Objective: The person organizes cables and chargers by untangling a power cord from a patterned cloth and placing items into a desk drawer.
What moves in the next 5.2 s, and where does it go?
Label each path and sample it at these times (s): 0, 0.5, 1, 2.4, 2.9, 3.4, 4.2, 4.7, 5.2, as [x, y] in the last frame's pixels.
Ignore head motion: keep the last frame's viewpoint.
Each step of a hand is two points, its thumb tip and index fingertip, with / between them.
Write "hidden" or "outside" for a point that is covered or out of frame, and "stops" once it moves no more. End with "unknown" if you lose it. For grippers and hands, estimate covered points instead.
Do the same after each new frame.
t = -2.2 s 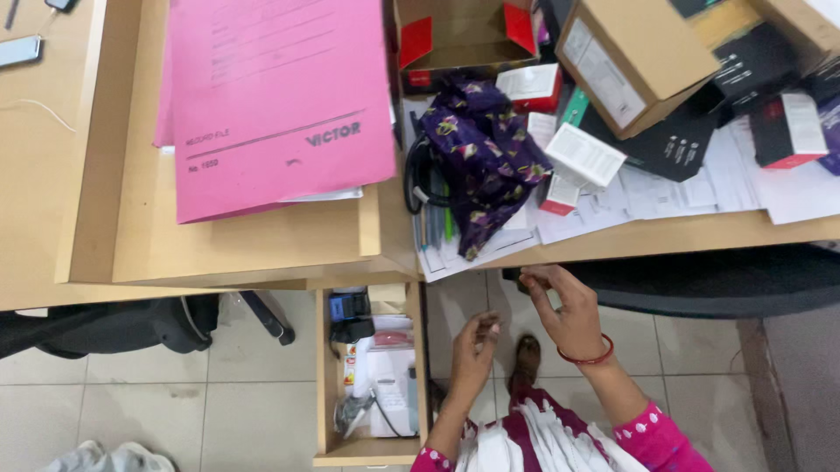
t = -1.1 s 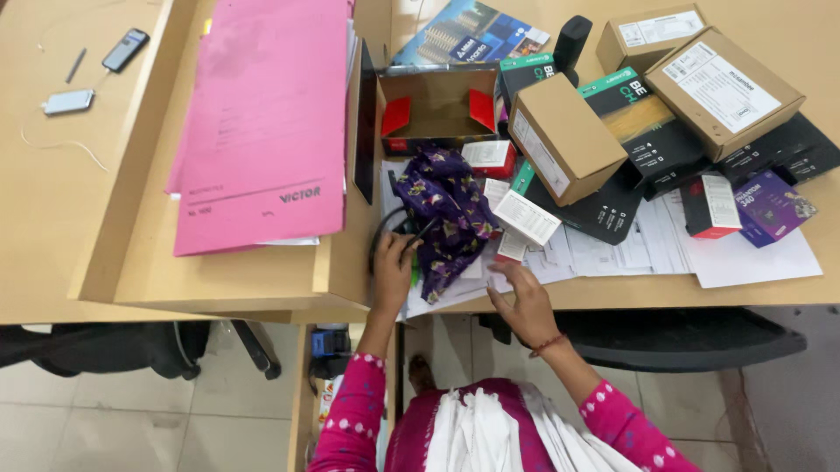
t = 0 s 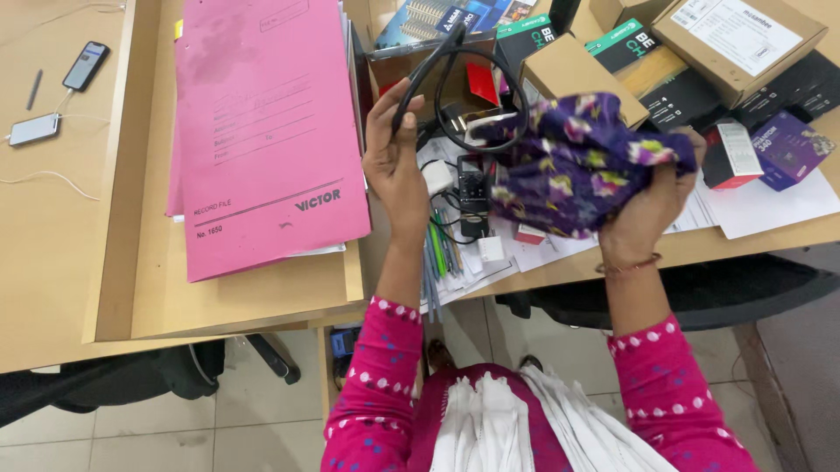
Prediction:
purple floral cloth: [584, 164] [732, 305] [653, 369] outside [514, 426] [471, 435] [560, 383] [507, 441] [490, 400]
black power cord: [466, 92] [661, 349] [710, 362] [591, 399] hidden hidden [415, 387] [454, 395] [427, 415]
left hand: [410, 118]/[410, 93] [525, 265]/[542, 262] [585, 298]/[605, 302] [642, 435]/[653, 401] [478, 383]/[497, 385] [432, 398]/[454, 394] [453, 372]/[455, 345] [429, 368]/[438, 345] [453, 393]/[470, 380]
right hand: [669, 148]/[670, 142] [787, 244]/[777, 234] [676, 331]/[676, 325] [685, 432]/[704, 405] [478, 348]/[469, 342] [439, 304]/[436, 300] [573, 370]/[554, 360] [506, 410]/[490, 382] [494, 402]/[482, 379]

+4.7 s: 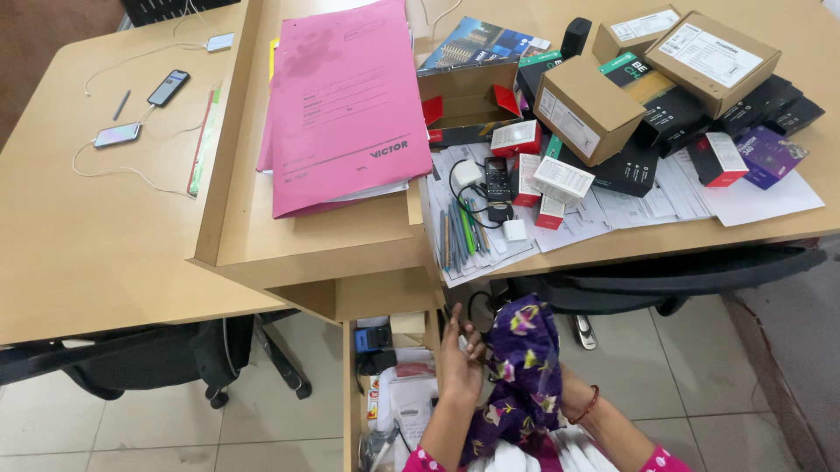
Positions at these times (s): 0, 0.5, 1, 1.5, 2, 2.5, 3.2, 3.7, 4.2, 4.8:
purple floral cloth: [522, 374] [506, 351] [513, 363] [572, 382] [571, 354] [567, 346] [554, 401] [561, 383] [568, 387] [573, 369]
black power cord: [476, 321] [453, 343] [471, 331] [483, 336] [494, 340] [505, 345] [520, 347] [516, 353] [544, 350] [512, 335]
left hand: [452, 318]/[460, 303] [472, 344]/[487, 340] [484, 350]/[491, 336] [553, 351]/[561, 343] [525, 330]/[544, 323] [505, 321]/[512, 316] [527, 345]/[527, 324] [529, 344]/[534, 327] [560, 347]/[571, 331] [540, 335]/[542, 322]
right hand: [521, 358]/[505, 339] [508, 365]/[498, 344] [524, 382]/[521, 362] [591, 400]/[588, 365] [580, 373]/[572, 352] [572, 351]/[568, 343] [561, 394]/[546, 363] [565, 358]/[553, 342] [561, 370]/[553, 347] [564, 386]/[563, 356]

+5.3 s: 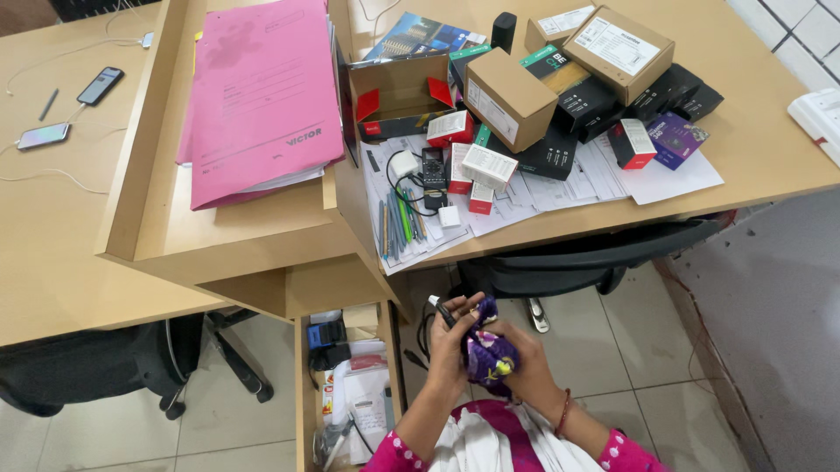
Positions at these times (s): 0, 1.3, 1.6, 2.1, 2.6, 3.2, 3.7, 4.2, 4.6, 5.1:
purple floral cloth: [488, 354] [480, 369] [476, 373] [477, 343] [469, 359] [479, 378] [478, 378] [475, 367] [482, 374] [474, 371]
black power cord: [440, 324] [456, 310] [455, 309] [456, 306] [457, 303] [479, 320] [474, 319] [460, 313] [464, 322] [449, 307]
left hand: [471, 314]/[464, 299] [487, 325]/[495, 311] [481, 326]/[494, 319] [447, 317]/[463, 315] [454, 310]/[479, 299] [467, 329]/[505, 319] [465, 331]/[498, 319] [461, 323]/[480, 309] [464, 329]/[486, 316] [449, 315]/[471, 299]
right hand: [481, 360]/[483, 335] [495, 375]/[483, 334] [494, 380]/[482, 338] [499, 347]/[503, 307] [479, 372]/[471, 348] [486, 382]/[497, 368] [492, 382]/[494, 370] [484, 375]/[495, 364] [492, 378]/[504, 361] [488, 372]/[478, 348]

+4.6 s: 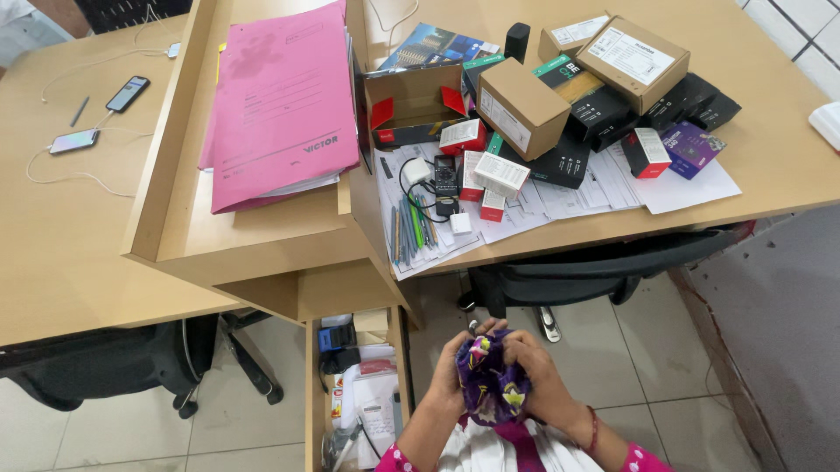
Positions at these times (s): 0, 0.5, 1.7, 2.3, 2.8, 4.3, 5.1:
purple floral cloth: [490, 378] [482, 375] [477, 352] [458, 334] [470, 324] [513, 354] [522, 327]
black power cord: [472, 325] [457, 310] hidden [422, 364] [422, 317] [476, 328] [487, 333]
left hand: [472, 332]/[495, 320] [457, 318]/[480, 302] [479, 337]/[483, 321] [453, 314]/[464, 308] [466, 319]/[468, 308] [478, 312]/[485, 300] [476, 304]/[491, 303]
right hand: [500, 382]/[512, 365] [496, 375]/[486, 351] [492, 356]/[481, 338] [493, 363]/[477, 324] [500, 345]/[497, 322] [520, 318]/[505, 313] [535, 305]/[530, 298]

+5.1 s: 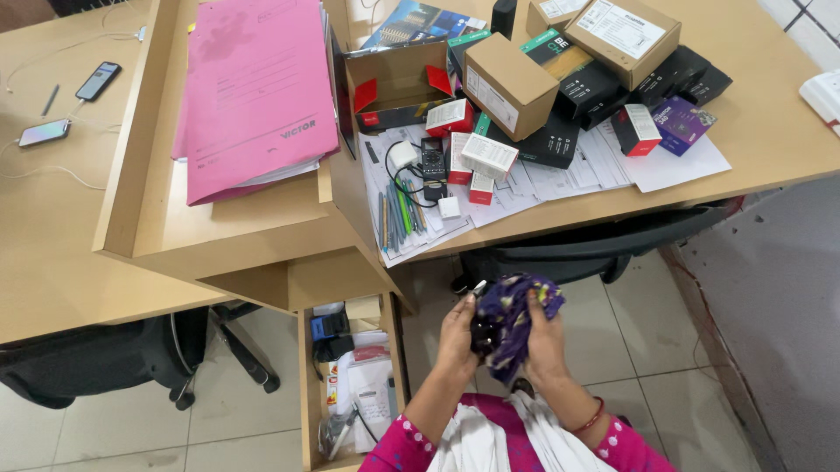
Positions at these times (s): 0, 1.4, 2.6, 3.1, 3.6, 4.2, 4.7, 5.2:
purple floral cloth: [516, 319] [569, 311] [582, 295] [529, 308] [505, 337] [520, 332] [545, 303] [532, 307]
black power cord: [480, 325] [493, 313] [479, 329] [467, 339] [475, 353] [476, 335] [476, 323] [483, 333]
left hand: [469, 296]/[484, 295] [489, 303]/[506, 290] [495, 315]/[489, 316] [480, 326]/[483, 309] [490, 336]/[498, 313] [510, 333]/[513, 320] [493, 323]/[489, 310] [471, 309]/[485, 297]
right hand: [529, 296]/[523, 289] [578, 303]/[579, 287] [593, 273]/[594, 259] [580, 280]/[580, 273] [518, 337]/[507, 296] [540, 310]/[522, 305] [546, 319]/[567, 278] [537, 318]/[539, 295]

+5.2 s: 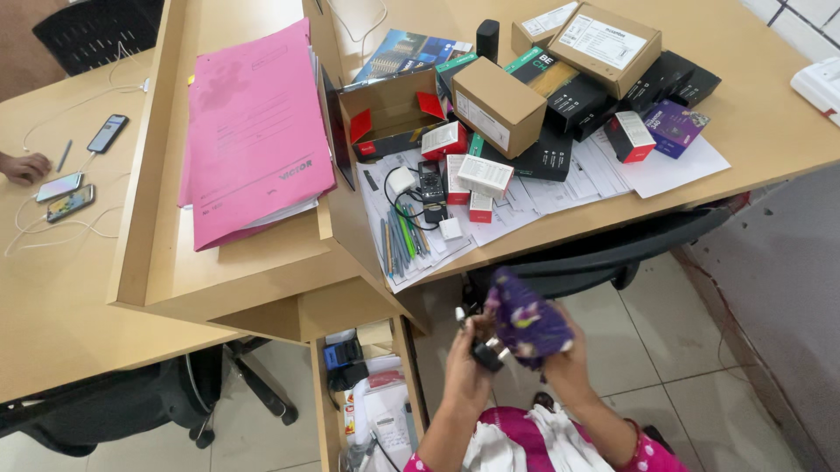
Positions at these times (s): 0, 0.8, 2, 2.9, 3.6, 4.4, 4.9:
purple floral cloth: [528, 320] [671, 293] [505, 301] [550, 291] [583, 267] [589, 274] [561, 339]
black power cord: [482, 349] [497, 353] [433, 265] [409, 276] [486, 264] [490, 291] [462, 267]
left hand: [468, 325]/[482, 312] [326, 415]/[338, 431] [486, 288]/[468, 309] [374, 248]/[398, 276] [502, 300]/[503, 266] [504, 304]/[513, 304] [467, 288]/[486, 292]
right hand: [533, 331]/[533, 308] [669, 276]/[684, 269] [509, 333]/[516, 288] [560, 311]/[544, 270] [588, 281]/[601, 245] [590, 293]/[590, 262] [558, 363]/[554, 335]

